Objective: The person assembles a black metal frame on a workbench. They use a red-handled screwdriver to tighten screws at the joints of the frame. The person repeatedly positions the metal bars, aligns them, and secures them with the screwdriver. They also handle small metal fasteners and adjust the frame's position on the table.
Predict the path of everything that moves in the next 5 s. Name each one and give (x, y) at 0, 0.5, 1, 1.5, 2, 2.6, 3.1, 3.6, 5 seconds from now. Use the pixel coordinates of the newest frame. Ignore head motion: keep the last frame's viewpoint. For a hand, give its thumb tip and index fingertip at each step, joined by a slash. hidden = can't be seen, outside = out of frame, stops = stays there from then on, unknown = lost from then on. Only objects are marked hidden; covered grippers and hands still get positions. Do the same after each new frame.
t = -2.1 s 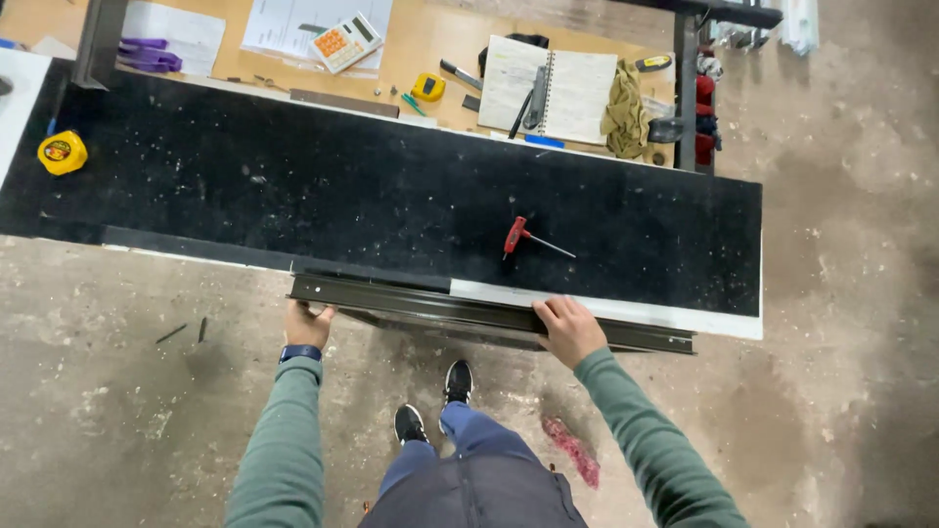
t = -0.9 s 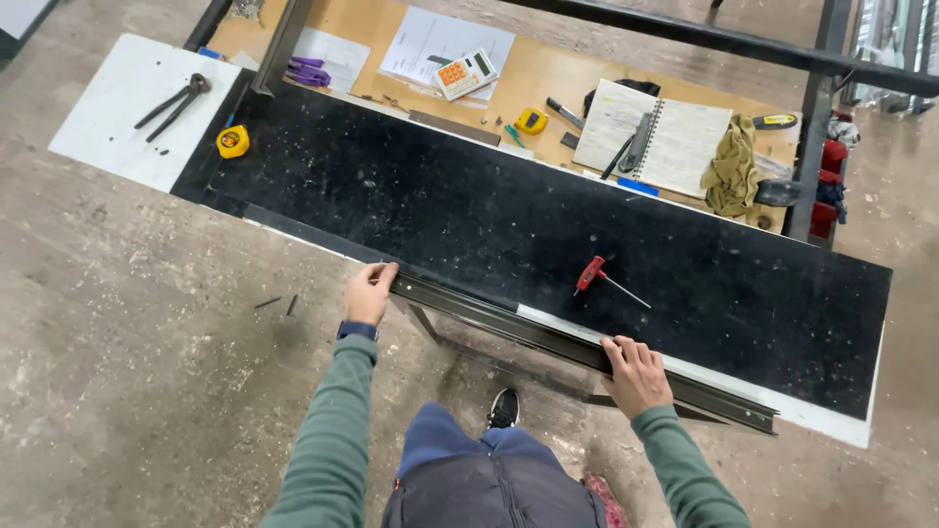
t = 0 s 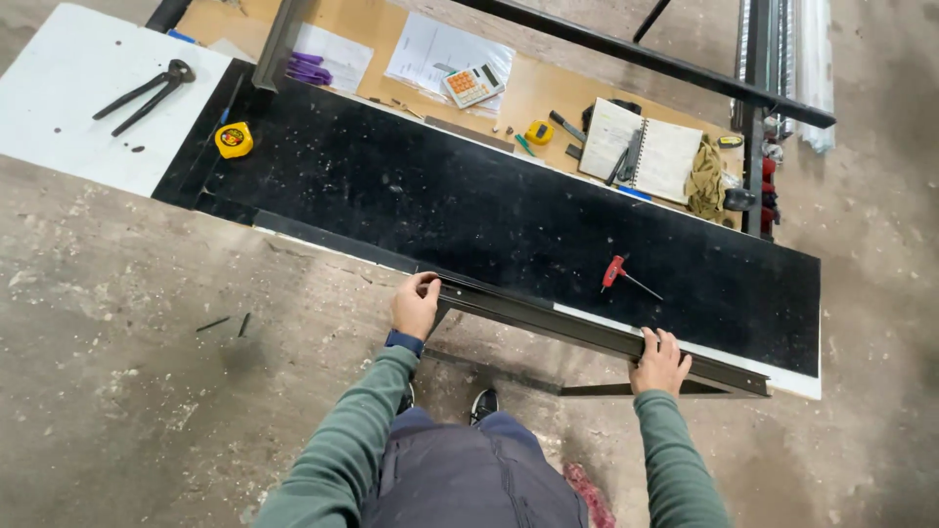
black metal frame: (590, 334) (600, 340) (621, 387) (621, 387) (621, 387) (621, 387) (621, 387) (621, 387) (631, 399)
thin metal file: (230, 100) (230, 100) (252, 127) (330, 210) (449, 334) (476, 346) (468, 344) (475, 363) (477, 359)
left hand: (437, 280)/(434, 277) (373, 223)/(369, 225) (243, 157)/(237, 146) (396, 273)/(392, 265) (459, 344)/(462, 322) (476, 352)/(477, 348) (464, 354)/(469, 344) (468, 382)/(471, 365) (484, 381)/(488, 347)
right hand: (635, 360)/(647, 327) (617, 363)/(643, 325) (593, 377)/(605, 356) (529, 335)/(519, 321) (494, 357)/(489, 337) (494, 356)/(494, 351) (492, 353)/(496, 350) (507, 371)/(509, 366) (496, 370)/(497, 364)

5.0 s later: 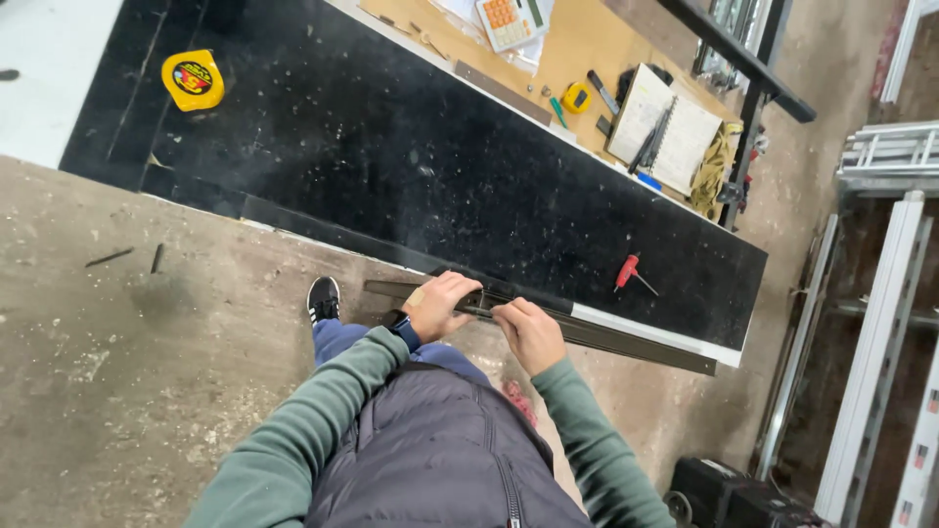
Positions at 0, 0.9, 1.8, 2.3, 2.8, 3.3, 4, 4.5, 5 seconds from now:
black metal frame: (599, 336) (590, 323) (601, 330) (663, 333) (679, 338) (677, 339) (557, 272) (539, 243) (516, 253)
thin metal file: (489, 312) (656, 391) (664, 347) (648, 347) (672, 345) (680, 345) (684, 330) (667, 309) (673, 319)
left hand: (470, 320)/(478, 286) (467, 295)/(475, 262) (681, 353)/(694, 330) (688, 349)/(696, 345) (696, 347)/(701, 340) (698, 346)/(704, 342) (685, 334)/(694, 325) (683, 323)/(686, 316) (665, 330)/(679, 308)
right hand: (497, 317)/(497, 310) (653, 389)/(653, 384) (665, 353)/(664, 347) (647, 350)/(649, 345) (672, 344)/(671, 339) (680, 345)/(681, 341) (687, 329)/(686, 326) (668, 311)/(666, 309) unknown

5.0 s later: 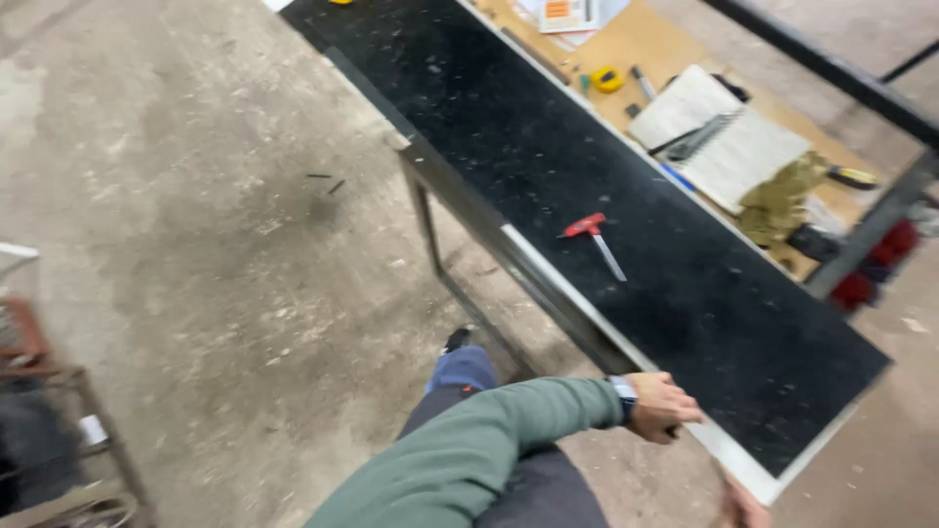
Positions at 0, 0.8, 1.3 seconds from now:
black metal frame: (528, 279) (502, 286) (488, 291)
thin metal file: (701, 448) (693, 463) (683, 473)
left hand: (666, 437)/(699, 418) (662, 464)/(700, 434) (653, 463)/(684, 435)

